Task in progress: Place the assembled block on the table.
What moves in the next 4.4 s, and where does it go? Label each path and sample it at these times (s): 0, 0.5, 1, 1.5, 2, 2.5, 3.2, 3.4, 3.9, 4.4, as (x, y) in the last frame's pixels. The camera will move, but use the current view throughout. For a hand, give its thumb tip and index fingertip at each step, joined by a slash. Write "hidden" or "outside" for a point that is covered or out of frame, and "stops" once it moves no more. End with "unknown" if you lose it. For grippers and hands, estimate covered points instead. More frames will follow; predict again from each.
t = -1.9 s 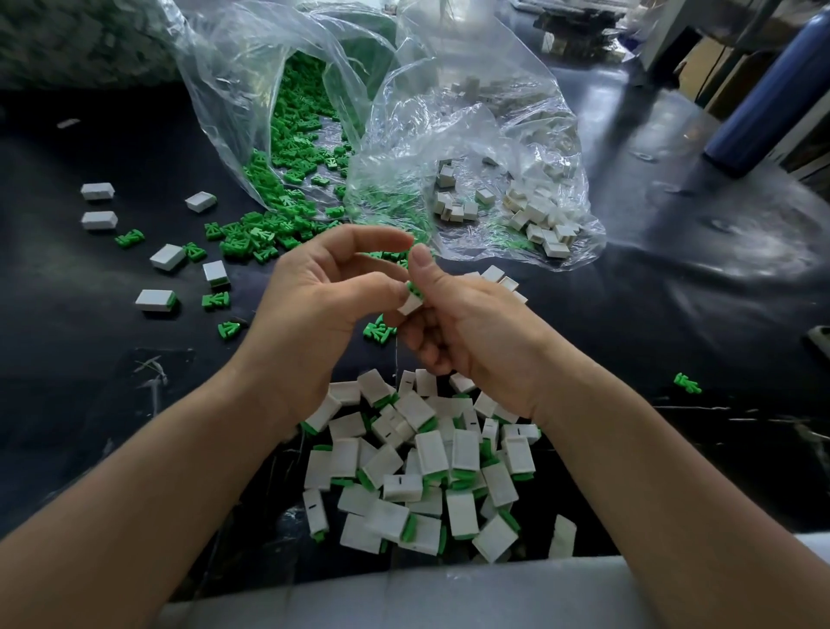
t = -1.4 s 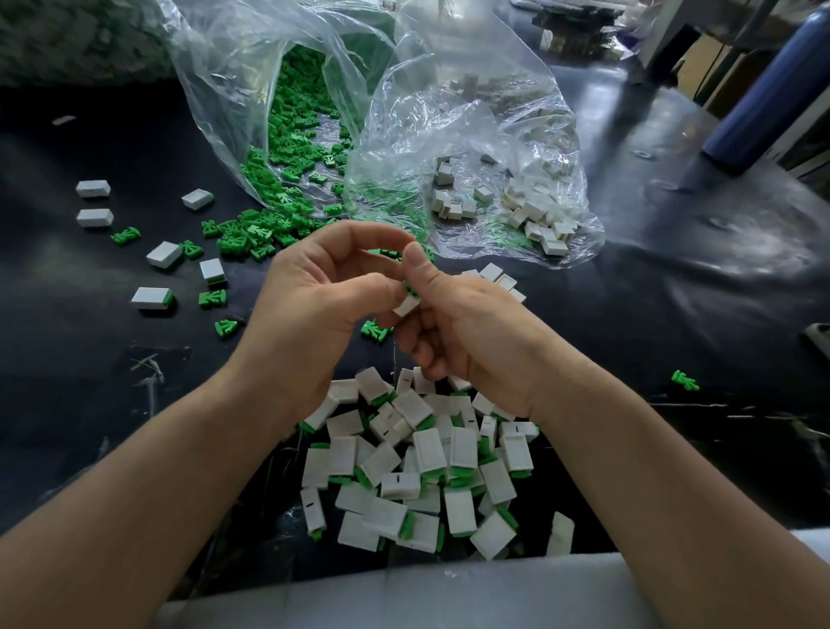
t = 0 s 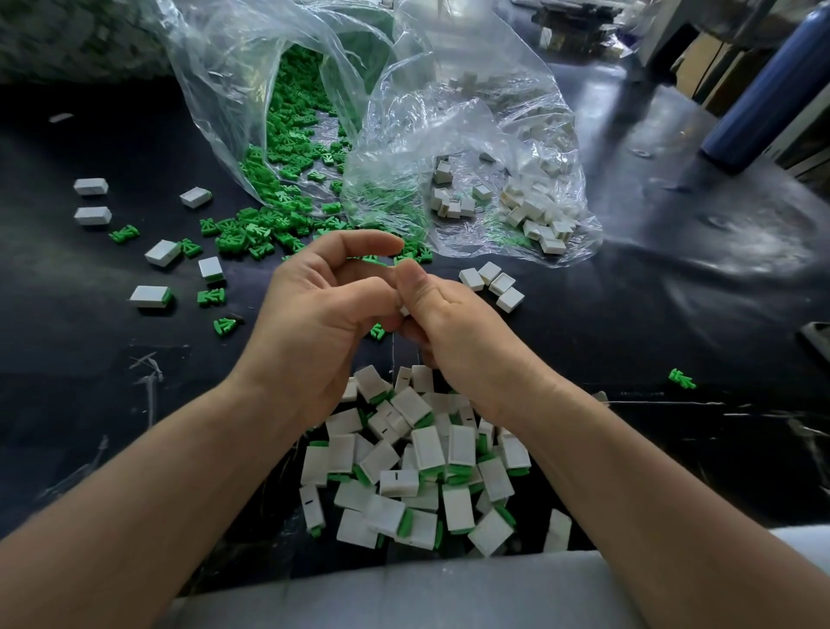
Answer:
white block with green insert: (403, 311) (402, 312) (414, 292) (447, 382) (441, 426) stops
white plastic block: hidden hidden hidden (420, 287) (427, 294) (368, 271) (374, 274) (370, 278) (388, 277) (395, 284)
green plastic clip: (383, 323) (383, 323) (383, 323) (383, 323) (383, 323) (383, 323) (425, 265) (419, 264) (412, 270) (405, 282)
left hand: (398, 302)/(408, 250) (395, 303)/(405, 251) (411, 285)/(409, 241) (462, 323)/(456, 282) (380, 266)/(378, 240) (377, 276)/(365, 242) (391, 292)/(382, 245) (391, 292)/(400, 266) (404, 303)/(399, 266) (413, 295)/(404, 265)
right hand: (392, 257)/(359, 292) (387, 257)/(355, 296) (417, 225)/(389, 323) (460, 245)/(461, 279) (423, 290)/(418, 274) (401, 289)/(379, 268) (422, 264)/(420, 255) (417, 264)/(421, 255) (411, 271)/(413, 262) (405, 283)/(402, 279)

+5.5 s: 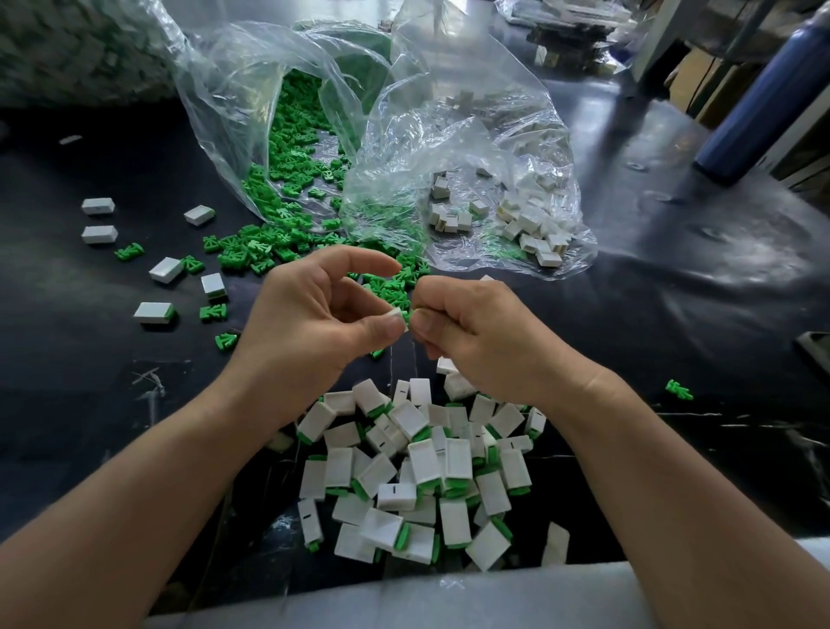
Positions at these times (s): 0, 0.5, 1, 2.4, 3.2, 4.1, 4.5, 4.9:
white plastic block: (394, 316) (396, 312) (408, 298) (407, 296) (408, 306) (403, 315) (402, 316) (408, 308)
green plastic clip: (407, 316) (413, 304) (420, 292) (413, 291) (414, 295) hidden hidden (407, 291)
left hand: (414, 323)/(412, 269) (417, 320)/(412, 264) (412, 306)/(413, 254) (407, 301)/(403, 247) (422, 308)/(415, 257) (401, 306)/(414, 250) (401, 311)/(417, 253) (429, 309)/(417, 245)
right hand: (406, 313)/(430, 334) (404, 308)/(426, 334) (411, 251)/(352, 324) (405, 256)/(392, 307) (405, 250)/(382, 319) (389, 264)/(379, 321) (391, 272)/(363, 318) (400, 247)/(392, 328)

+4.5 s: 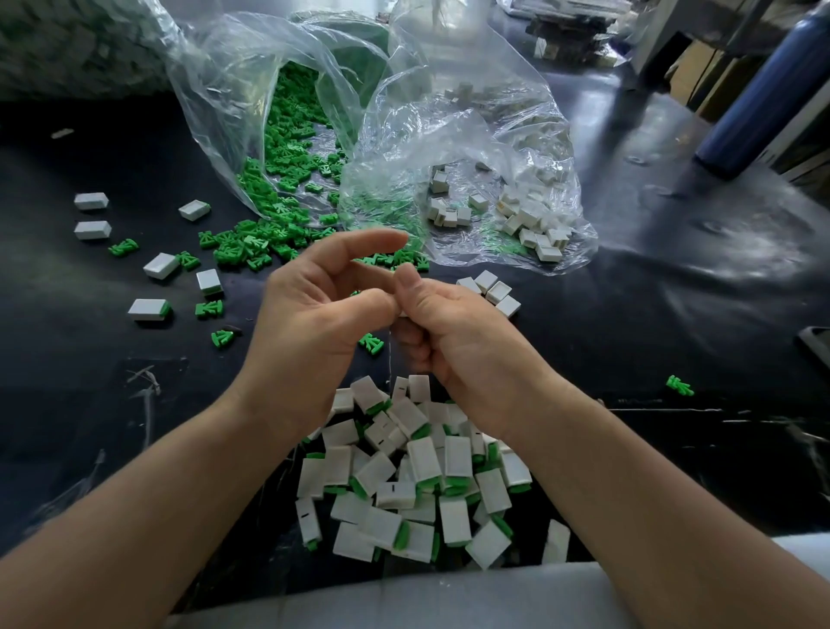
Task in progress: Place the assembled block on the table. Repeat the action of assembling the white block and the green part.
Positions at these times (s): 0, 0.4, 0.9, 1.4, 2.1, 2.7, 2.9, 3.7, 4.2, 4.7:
white plastic block: (401, 313) (406, 304) (418, 315) (440, 372) stops
green plastic clip: hidden (405, 287) (425, 304) (454, 380) stops
white plastic block: (468, 285) (468, 285) (468, 285) (466, 288) (388, 304) (363, 278) (379, 286) (392, 300) (400, 302) (402, 320)
green plastic clip: (371, 344) (371, 344) (371, 344) (371, 344) (371, 344) (382, 343) (423, 285) (403, 298) (408, 295) hidden
left hand: (399, 307)/(416, 247) (427, 305)/(415, 239) (425, 312)/(422, 258) (395, 272)/(395, 246) (400, 296)/(389, 250) (368, 270)/(352, 227) (394, 284)/(379, 246) (404, 299)/(392, 259) (410, 303)/(399, 260) (410, 329)/(403, 270)
right hand: (389, 268)/(361, 314) (398, 241)/(391, 325) (471, 230)/(465, 265) (467, 278)/(458, 258) (392, 275)/(397, 298) (371, 320)/(368, 324) (424, 262)/(411, 280) (399, 276)/(399, 294) (401, 275)/(414, 311) (399, 301)/(422, 325)

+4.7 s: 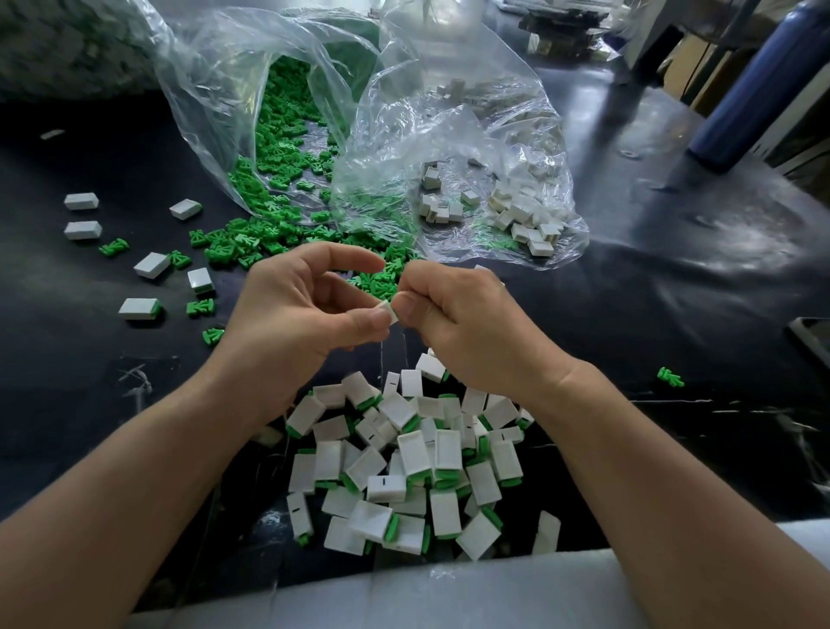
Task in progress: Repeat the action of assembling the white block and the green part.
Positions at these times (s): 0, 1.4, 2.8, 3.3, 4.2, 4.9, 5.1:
left hand: (399, 324)/(392, 265) (403, 342)/(404, 275) (402, 303)/(401, 251) (394, 293)/(398, 244) (395, 317)/(399, 254) stops
right hand: (389, 297)/(413, 319) (389, 313)/(424, 333) (391, 250)/(371, 319) (380, 253)/(376, 317) (375, 269)/(381, 328) (371, 267)/(362, 311) (372, 265)/(360, 307)

